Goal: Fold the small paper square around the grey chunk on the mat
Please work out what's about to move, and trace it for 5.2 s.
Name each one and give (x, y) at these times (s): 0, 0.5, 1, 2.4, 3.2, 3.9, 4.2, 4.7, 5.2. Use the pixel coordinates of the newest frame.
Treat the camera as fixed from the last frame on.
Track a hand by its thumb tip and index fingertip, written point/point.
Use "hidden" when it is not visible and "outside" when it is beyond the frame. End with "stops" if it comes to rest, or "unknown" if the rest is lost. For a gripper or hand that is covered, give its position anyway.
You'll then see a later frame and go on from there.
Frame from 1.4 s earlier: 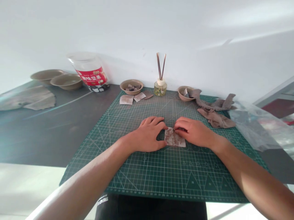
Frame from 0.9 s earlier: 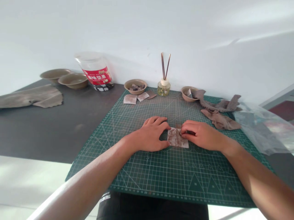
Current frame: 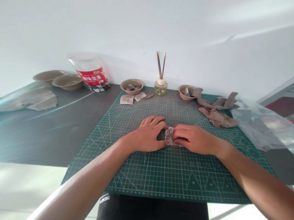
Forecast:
small grey stone chunk: (174, 137) (174, 129) (179, 134) (175, 133) (179, 136) (180, 131) (175, 128) (176, 140) (173, 130)
right hand: (178, 139)/(175, 141) (178, 133)/(176, 135) (178, 136)/(178, 139) (176, 136)/(177, 139) (177, 139)/(179, 141) (179, 136)/(180, 139) (177, 134)/(178, 137) (176, 141)/(176, 143) (176, 133)/(176, 135)

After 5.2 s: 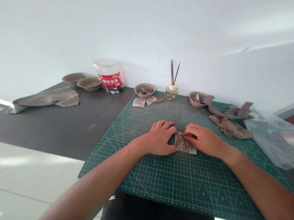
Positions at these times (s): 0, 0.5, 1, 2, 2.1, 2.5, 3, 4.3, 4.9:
small grey stone chunk: (184, 136) (180, 145) (186, 133) (184, 135) (189, 138) (188, 145) (183, 139) (182, 136) (181, 146)
right hand: (186, 140)/(186, 142) (184, 145)/(184, 148) (187, 139)/(187, 141) (186, 140)/(186, 143) (187, 142)/(188, 145) (188, 146)/(188, 149) (185, 143)/(185, 145) (186, 141)/(187, 143) (184, 146)/(185, 148)

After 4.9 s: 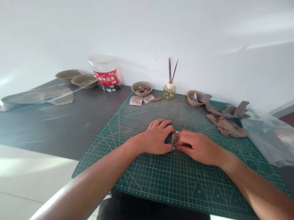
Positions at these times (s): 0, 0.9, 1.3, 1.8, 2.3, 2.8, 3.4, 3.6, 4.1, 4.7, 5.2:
small grey stone chunk: (177, 144) (184, 136) (183, 143) (178, 134) (182, 144) (180, 131) (176, 144) (185, 137) (179, 146) (187, 139) (177, 143)
right hand: (180, 144)/(181, 146) (182, 140)/(185, 143) (182, 144)/(184, 146) (181, 137)/(182, 140) (182, 144)/(184, 147) (183, 136)/(184, 139) (181, 144)/(182, 146) (184, 141)/(186, 144) (182, 146)/(183, 148) (185, 141)/(189, 144) (181, 143)/(182, 145)

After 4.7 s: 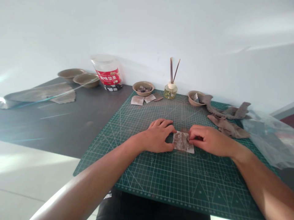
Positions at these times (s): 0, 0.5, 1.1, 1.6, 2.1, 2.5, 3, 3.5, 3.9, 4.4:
small grey stone chunk: (189, 139) (178, 143) (187, 143) (180, 131) (182, 148) (180, 147) (184, 133) (185, 149) (181, 130) (184, 126)
left hand: (173, 148)/(176, 134) (173, 147)/(176, 134) (173, 148)/(176, 134) (172, 147)/(176, 134) (174, 148)/(176, 134) (174, 148)/(176, 134) (172, 147)/(175, 134) (173, 147)/(176, 134) (180, 142)/(180, 131) (183, 132)/(184, 125)
right hand: (186, 142)/(190, 145) (183, 144)/(183, 146) (184, 144)/(187, 146) (183, 136)/(184, 138) (182, 147)/(184, 149) (183, 147)/(185, 149) (185, 140)/(187, 142) (186, 148)/(187, 150) (183, 133)/(183, 133) (190, 128)/(187, 129)

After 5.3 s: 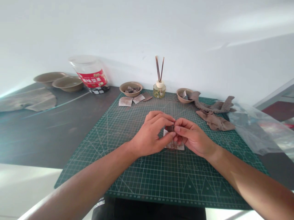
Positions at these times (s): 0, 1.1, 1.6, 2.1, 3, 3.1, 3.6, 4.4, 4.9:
small grey stone chunk: (170, 128) (174, 129) (176, 129) (174, 130) (176, 131) (176, 132) (174, 136) (173, 136) (169, 135)
left hand: (173, 133)/(175, 128) (167, 124)/(171, 124) (167, 124)/(171, 124) (175, 134)/(176, 131) (173, 131)/(181, 129) (172, 133)/(180, 130) (166, 132)/(166, 134) (164, 146)/(167, 133) (164, 146)/(166, 132)
right hand: (175, 128)/(176, 130) (180, 131)/(180, 130) (182, 129)/(181, 130) (177, 132)/(179, 134) (180, 130)/(183, 135) (179, 130)/(182, 134) (175, 138)/(176, 137) (176, 139)/(173, 140) (171, 140)/(169, 143)

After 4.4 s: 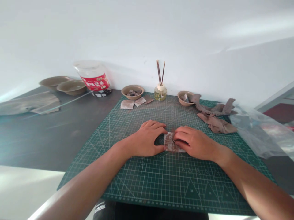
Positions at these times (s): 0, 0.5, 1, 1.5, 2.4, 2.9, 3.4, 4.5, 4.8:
small grey stone chunk: (174, 139) (171, 138) (170, 145) (172, 136) (172, 143) (173, 135) (173, 146) (176, 143) (178, 138)
right hand: (177, 142)/(175, 143) (172, 143)/(170, 145) (173, 148)/(173, 150) (175, 140)/(175, 142) (176, 144)/(176, 148) (175, 139)/(175, 141) (174, 145)/(175, 148) (177, 144)/(177, 147) (177, 142)/(178, 144)

